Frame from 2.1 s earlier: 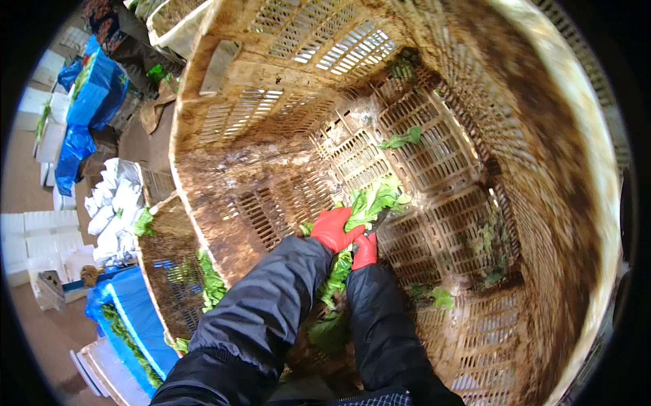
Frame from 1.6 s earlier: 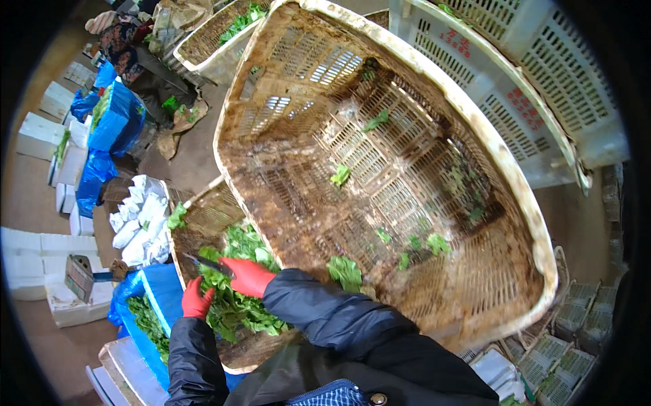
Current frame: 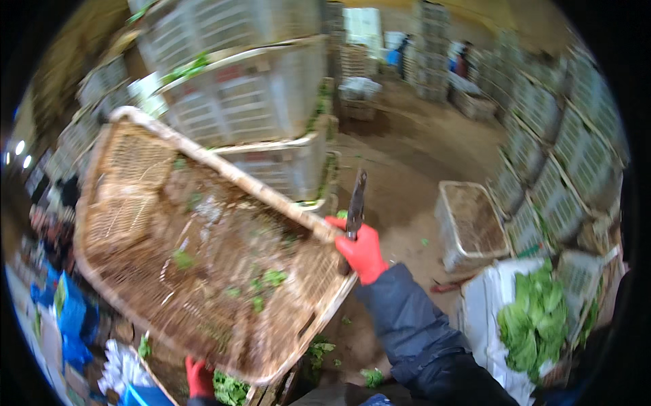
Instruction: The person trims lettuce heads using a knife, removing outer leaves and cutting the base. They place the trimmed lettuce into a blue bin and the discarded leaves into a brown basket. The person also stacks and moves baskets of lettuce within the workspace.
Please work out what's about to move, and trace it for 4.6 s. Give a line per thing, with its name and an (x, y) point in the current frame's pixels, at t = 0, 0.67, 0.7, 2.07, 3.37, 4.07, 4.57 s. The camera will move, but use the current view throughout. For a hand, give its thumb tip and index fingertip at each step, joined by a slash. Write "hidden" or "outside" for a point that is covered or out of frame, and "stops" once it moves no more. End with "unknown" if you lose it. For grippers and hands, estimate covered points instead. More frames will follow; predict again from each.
dark-bladed knife: (356, 208) (542, 251) (546, 245) (451, 188) (194, 314) (245, 316) (217, 313)
empty brown-stained basket: (214, 249) (407, 163) (416, 161) (470, 205) stops
brown basket of leaf scraps: (219, 386) (219, 386) (219, 386) (219, 386) (219, 386) (220, 366) (205, 358)
small lettuce leaf scrap: (342, 215) (549, 226) (547, 225) (431, 190) (208, 342) hidden hidden
left hand: (202, 363)/(193, 351) (366, 243)/(343, 231) (377, 226)/(357, 217) outside outside outside outside/(215, 405)
right hand: (339, 239)/(332, 223) (551, 239)/(546, 238) (555, 235)/(550, 233) (434, 207)/(432, 204) (202, 328)/(194, 321) (244, 329)/(247, 333) (226, 326)/(227, 319)

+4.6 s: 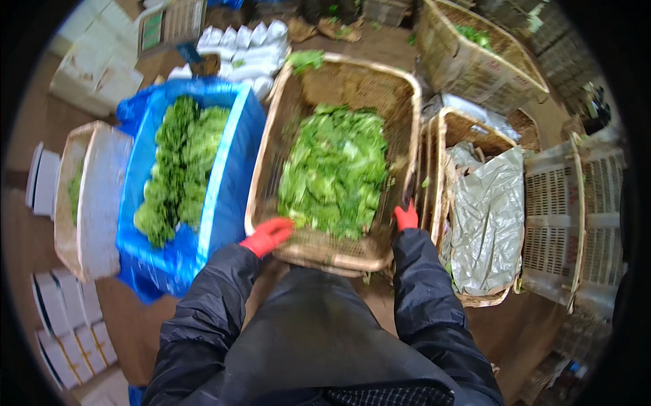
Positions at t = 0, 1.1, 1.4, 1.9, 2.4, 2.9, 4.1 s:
dark-bladed knife: (409, 191) (342, 358) (435, 341) (604, 323) hidden hidden hidden
brown basket of leaf scraps: (334, 164) (340, 144) stops
left hand: (286, 238)/(288, 224) (269, 331)/(269, 328) (255, 236)/(263, 227) (483, 176)/(497, 174) unknown
right hand: (398, 208)/(403, 202) (345, 375)/(342, 367) (418, 350)/(419, 342) (589, 324)/(599, 320) unknown

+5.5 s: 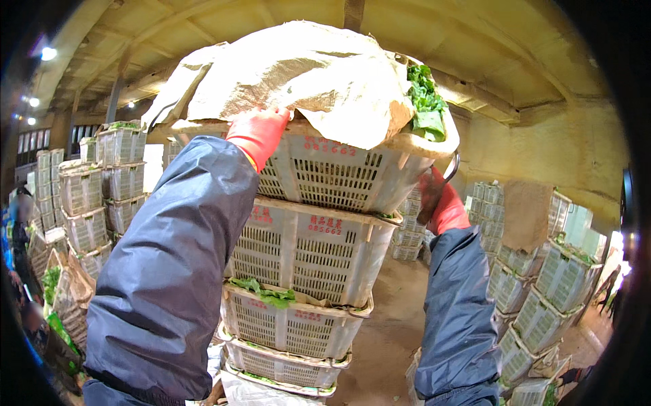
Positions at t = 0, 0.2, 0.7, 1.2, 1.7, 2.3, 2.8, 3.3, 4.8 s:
dark-bladed knife: (432, 195) (507, 176) (402, 105) (403, 147) (414, 227) outside outside (323, 402) outside
white basket full of lettuce: (315, 152) (313, 148) (329, 147) (292, 160) (286, 213) outside outside outside outside
beige woven sack cover: (290, 81) (289, 76) (272, 90) (264, 128) (252, 212) outside outside outside outside
left hand: (278, 125)/(280, 114) (276, 122)/(280, 111) (269, 136)/(278, 119) (163, 135)/(160, 139) (152, 208)/(154, 205) outside unknown
right hand: (440, 175)/(428, 176) (485, 159)/(483, 155) (410, 133)/(410, 130) (412, 179)/(418, 166) (410, 259)/(426, 232) outside outside outside/(305, 403) outside

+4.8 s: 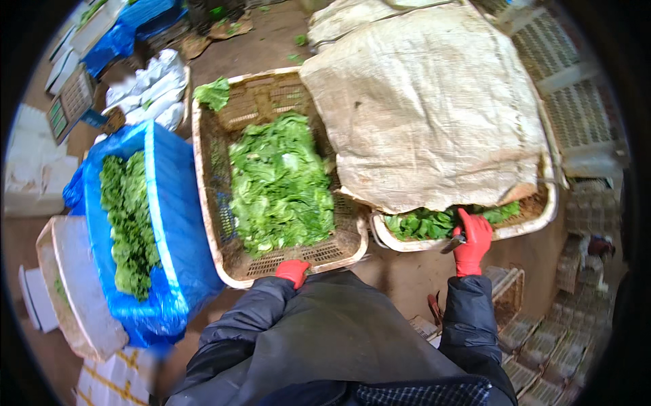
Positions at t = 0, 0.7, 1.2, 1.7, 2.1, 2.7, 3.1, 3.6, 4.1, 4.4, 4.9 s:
dark-bladed knife: (454, 244) (579, 150) hidden (585, 136) (535, 181) (428, 188) (457, 200) (500, 220) (494, 209) (447, 169) (290, 184)
brown basket of leaf scraps: (277, 181) (265, 156) stops
white basket full of lettuce: (448, 132) (433, 113) stops
beige woven sack cover: (427, 107) (365, 53) outside (515, 111) (515, 111) (515, 111) (515, 111) (515, 111) (515, 111) hidden hidden
green lettuce head: hidden hidden hidden hidden hidden hidden hidden (486, 162) (476, 160) (363, 146) (240, 272)
left hand: (306, 279)/(307, 268) (228, 216)/(227, 199) (353, 2)/outside (368, 18)/(375, 12) (245, 150)/(245, 140) (273, 274)/(276, 266) (264, 227)/(270, 216) (517, 155)/(526, 146) (463, 170)/(484, 143) (350, 147)/(335, 88) (221, 274)/(242, 230)
right hand: (460, 228)/(463, 210) (366, 113)/(370, 103) unknown

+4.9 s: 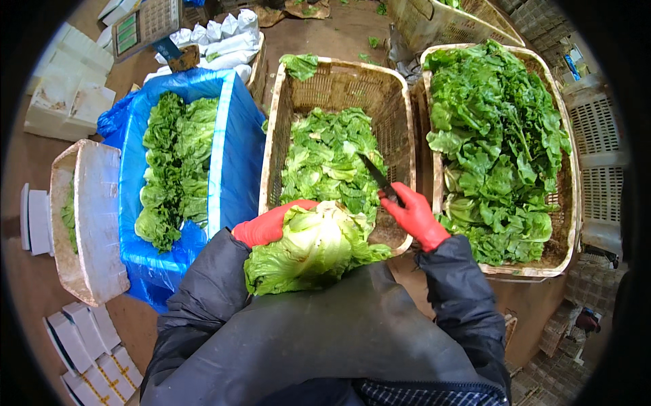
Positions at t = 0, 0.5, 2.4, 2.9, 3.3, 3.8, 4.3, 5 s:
dark-bladed knife: (378, 179) hidden (384, 141) (405, 161) (415, 158) (422, 153) (393, 159) (336, 175)
green lettuce head: (310, 249) (318, 263) (314, 195) (353, 183) (360, 190) (344, 195) (343, 183) (308, 222)
left hand: (295, 247)/(319, 208) (311, 265)/(336, 227) (325, 170)/(338, 151) (357, 147)/(355, 127) (366, 160)/(365, 131) (334, 163)/(343, 147) (332, 149)/(345, 138) (331, 184)/(361, 182)
right hand: (384, 202)/(384, 192) (415, 210)/(416, 206) (397, 166)/(393, 160) (390, 180)/(380, 158) (398, 181)/(386, 163) (404, 173)/(400, 157) (385, 197)/(374, 165) (363, 186)/(355, 171)

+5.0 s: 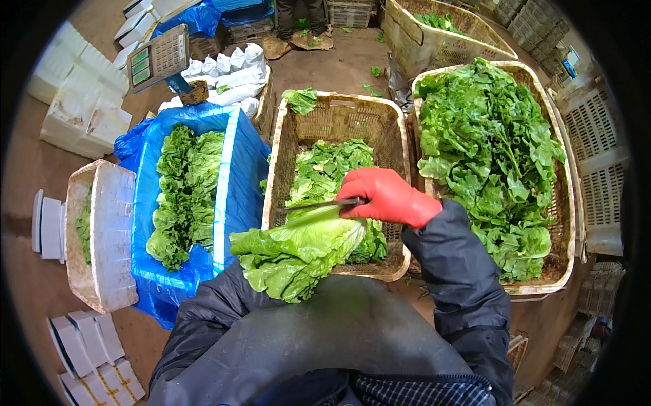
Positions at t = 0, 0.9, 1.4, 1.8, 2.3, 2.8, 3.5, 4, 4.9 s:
dark-bladed knife: (323, 205) (339, 182) (337, 205) (335, 227) (365, 228) (391, 200) (371, 177) (375, 198) (378, 227)
green lettuce head: (300, 249) (313, 253) (307, 254) (303, 261) hidden hidden (313, 252) (358, 239) (210, 161)
left hand: (320, 214)/(351, 212) (311, 204)/(340, 206) (316, 203)/(346, 215) (316, 220)/(341, 240) unknown
right hand: (348, 215)/(341, 201) (350, 203)/(350, 196) (369, 217)/(364, 205) (354, 238)/(344, 221) (363, 241)/(359, 229) (385, 223)/(387, 205) (365, 205)/(360, 196) (372, 224)/(353, 213) (365, 251)/(375, 232)

